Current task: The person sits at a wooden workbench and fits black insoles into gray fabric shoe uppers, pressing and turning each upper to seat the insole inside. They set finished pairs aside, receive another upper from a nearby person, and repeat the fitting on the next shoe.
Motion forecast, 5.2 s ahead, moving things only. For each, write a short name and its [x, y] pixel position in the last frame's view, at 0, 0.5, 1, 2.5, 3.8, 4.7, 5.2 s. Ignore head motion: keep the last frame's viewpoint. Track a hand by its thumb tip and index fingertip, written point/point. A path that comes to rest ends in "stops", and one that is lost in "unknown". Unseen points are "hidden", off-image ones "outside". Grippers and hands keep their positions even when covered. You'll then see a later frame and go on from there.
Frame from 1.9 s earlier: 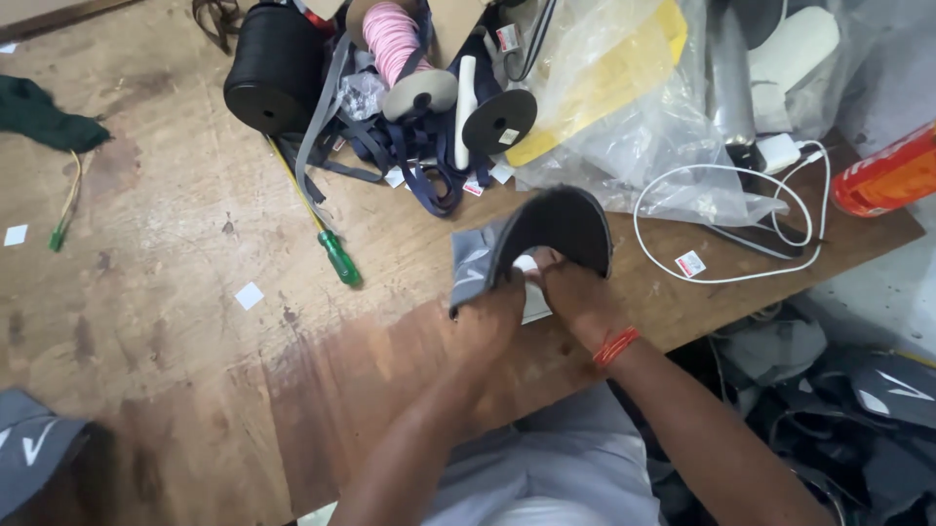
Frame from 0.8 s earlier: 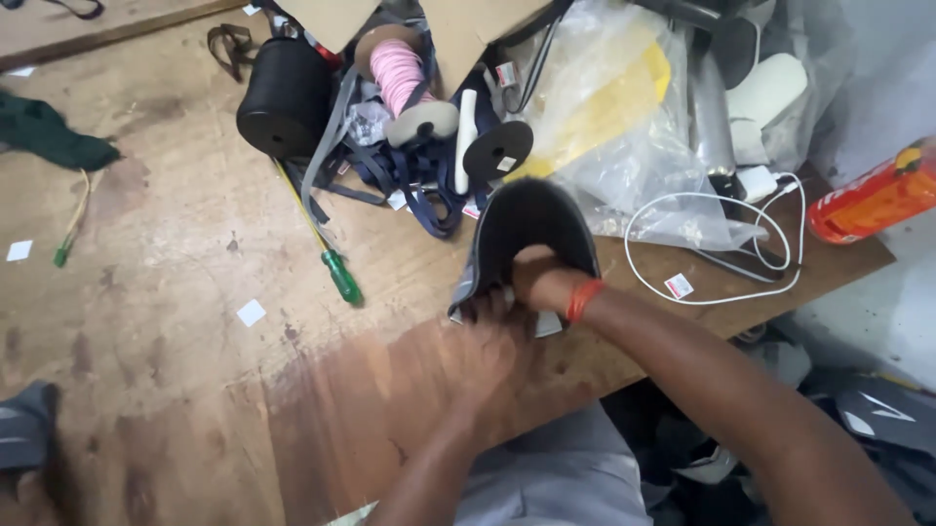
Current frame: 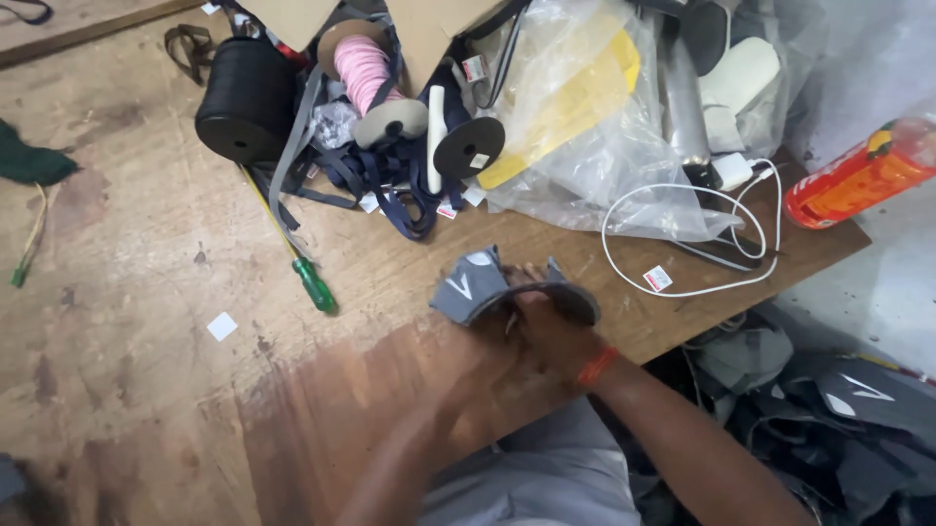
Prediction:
gray fabric shoe upper: [500, 289] [512, 304] [479, 264] [496, 336] [511, 325] [526, 300] [446, 305]
left hand: [485, 348]/[484, 329] [521, 334]/[519, 320] [461, 312]/[463, 305] [498, 321]/[508, 315] [569, 393]/[553, 317] [576, 387]/[550, 360] [460, 309]/[464, 283]
right hand: [514, 336]/[499, 278] [518, 328]/[500, 294] [517, 339]/[503, 314] [526, 367]/[524, 344] [512, 365]/[502, 316] [500, 321]/[489, 301] [497, 313]/[493, 299]

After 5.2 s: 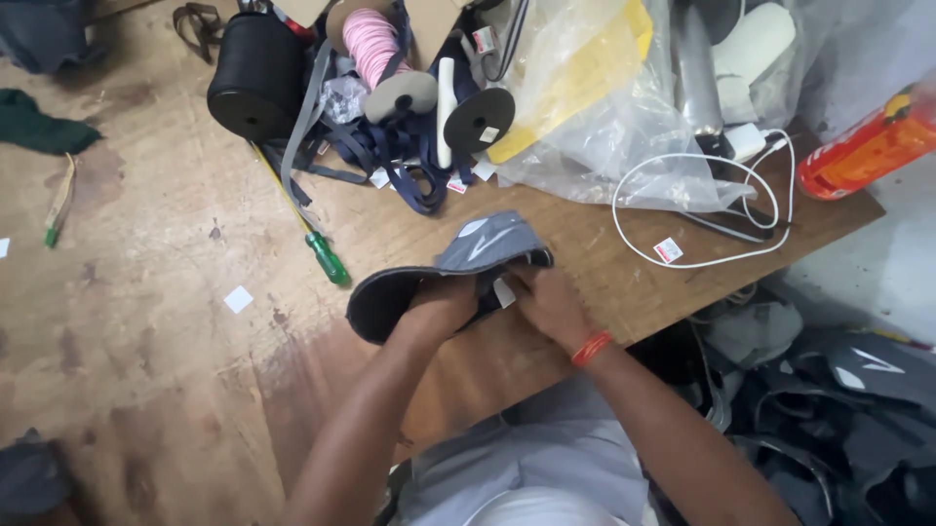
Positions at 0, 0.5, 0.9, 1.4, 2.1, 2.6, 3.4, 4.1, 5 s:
gray fabric shoe upper: [456, 270] [471, 286] [483, 286] [480, 272] [475, 280] [473, 293] [480, 294] [453, 291] [530, 285]
left hand: [470, 275]/[475, 249] [486, 287]/[484, 255] [499, 271]/[502, 245] [501, 271]/[497, 238] [490, 305]/[492, 265] [470, 316]/[469, 276] [474, 328]/[471, 292] [523, 350]/[521, 310] [491, 308]/[485, 271]
right hand: [508, 279]/[504, 266] [515, 301]/[514, 291] [530, 293]/[523, 273] [525, 288]/[522, 276] [535, 310]/[525, 290] [519, 322]/[511, 295] [509, 315]/[499, 291] [508, 292]/[497, 261] [508, 295]/[494, 267]

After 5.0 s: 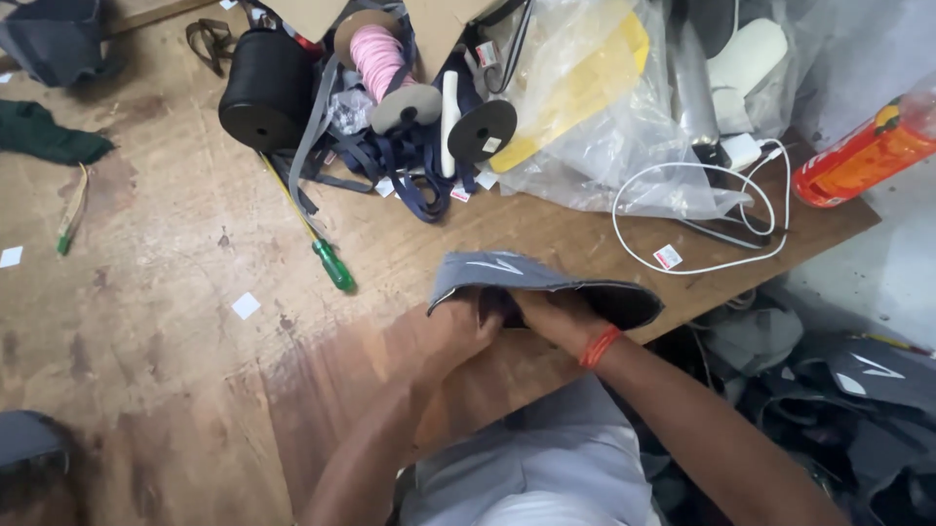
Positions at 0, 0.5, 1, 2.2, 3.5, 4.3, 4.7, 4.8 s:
gray fabric shoe upper: [534, 283] [542, 263] [536, 266] [544, 287] [528, 302] hidden hidden hidden
gray fabric shoe upper: hidden hidden hidden hidden [121, 126] [121, 126] [0, 203] outside
left hand: [495, 305]/[490, 269] [484, 287]/[481, 272] [495, 286]/[498, 269] [502, 348]/[504, 304] [544, 412]/[541, 386] [470, 235]/[478, 228] [150, 229]/[128, 230] [119, 260]/[101, 264]
right hand: [513, 293]/[498, 266] [490, 291]/[500, 254] [512, 263]/[507, 238] [552, 321]/[522, 285] [502, 362]/[486, 332] [476, 372]/[463, 346] [471, 358]/[463, 335] [471, 364]/[465, 341]

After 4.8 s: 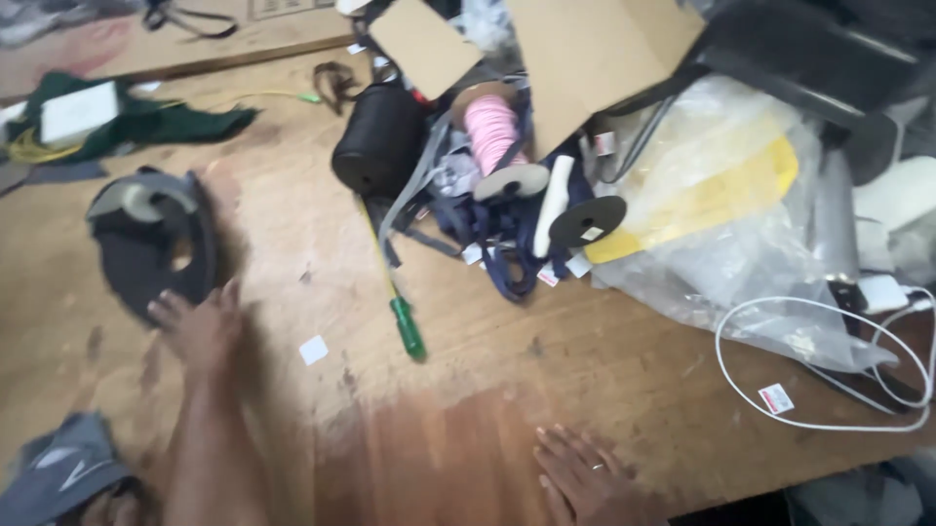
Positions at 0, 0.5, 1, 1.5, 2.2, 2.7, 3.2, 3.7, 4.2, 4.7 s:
gray fabric shoe upper: [156, 241] [193, 229] [673, 513] outside [580, 389] [586, 341] [602, 350] [596, 346] [586, 316] [587, 348]
left hand: [237, 286]/[221, 286] [176, 267]/[144, 243] outside [565, 391]/[557, 355] [572, 424]/[584, 393] [568, 362]/[566, 346] [580, 363]/[571, 349] [600, 404]/[588, 350] [595, 402]/[584, 357] [590, 405]/[582, 378]
right hand: [549, 476]/[546, 447] [555, 480]/[549, 444] [698, 463]/[709, 403] [697, 489]/[664, 444] [646, 409]/[653, 409] [606, 362]/[600, 340] [603, 377]/[619, 360] [595, 381]/[596, 380] [581, 333]/[596, 329] [594, 357]/[593, 363]

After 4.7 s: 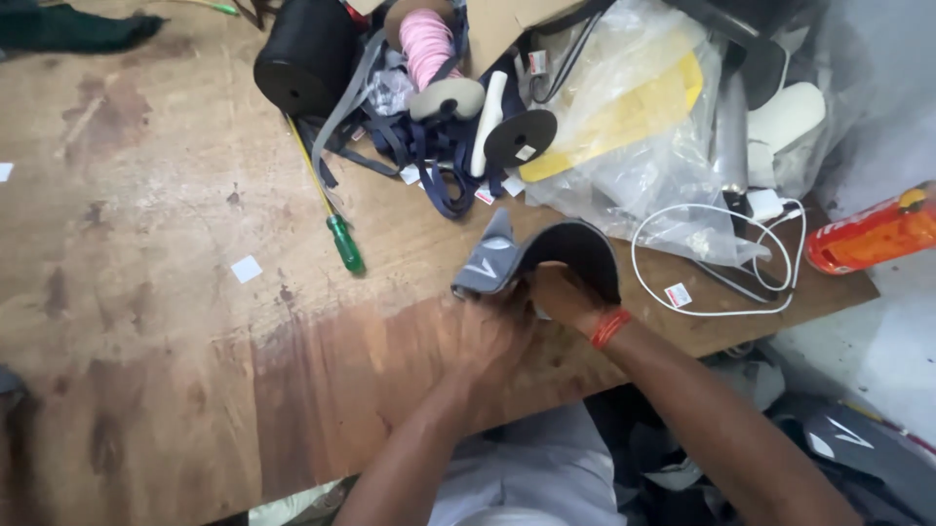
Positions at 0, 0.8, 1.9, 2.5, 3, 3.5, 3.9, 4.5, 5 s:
gray fabric shoe upper: [529, 256] [529, 273] [521, 274] [513, 272] [517, 281] [520, 291] [530, 306] [528, 279] [547, 276]
left hand: [529, 318]/[522, 296] [525, 321]/[528, 301] [500, 337]/[515, 322] [514, 272]/[513, 259] [497, 314]/[512, 283] [504, 317]/[509, 293] [514, 336]/[536, 301] [503, 370]/[498, 372] [536, 316]/[535, 296]
right hand: [531, 282]/[529, 288] [534, 289]/[526, 261] [536, 313]/[530, 286] [544, 314]/[530, 279] [530, 312]/[525, 294] [548, 331]/[530, 291] [530, 345]/[526, 292] [536, 330]/[529, 299] [500, 329]/[494, 282]

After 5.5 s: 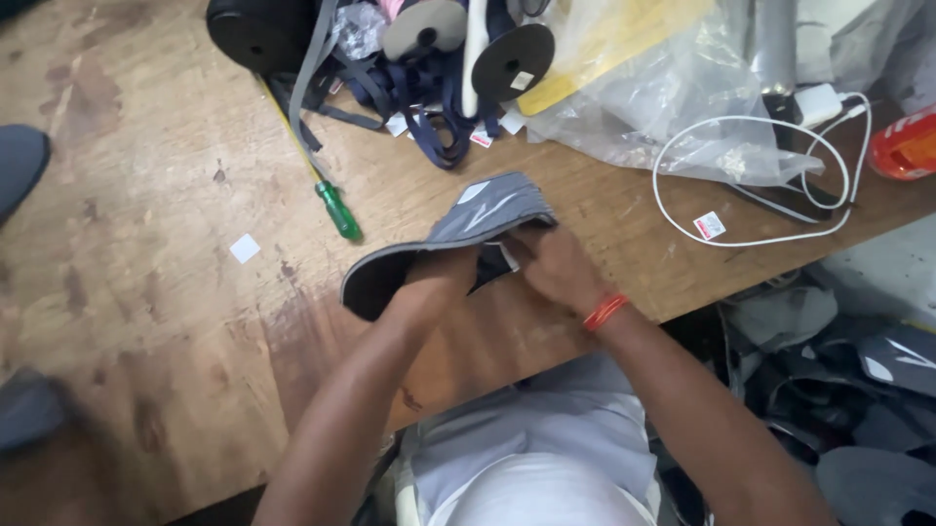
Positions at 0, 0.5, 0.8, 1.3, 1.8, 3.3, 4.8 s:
gray fabric shoe upper: [453, 237] [475, 258] [474, 240] [496, 250] [497, 249] [470, 267] [559, 230]
left hand: [474, 246]/[482, 209] [497, 254]/[502, 223] [507, 232]/[505, 208] [499, 251]/[499, 222] [489, 273]/[497, 242] [532, 306]/[531, 269] [505, 259]/[493, 243]
right hand: [509, 249]/[508, 241] [525, 275]/[511, 248] [546, 260]/[532, 238] [536, 280]/[535, 261] [512, 318]/[517, 262] [531, 242]/[512, 217] [515, 247]/[519, 208]

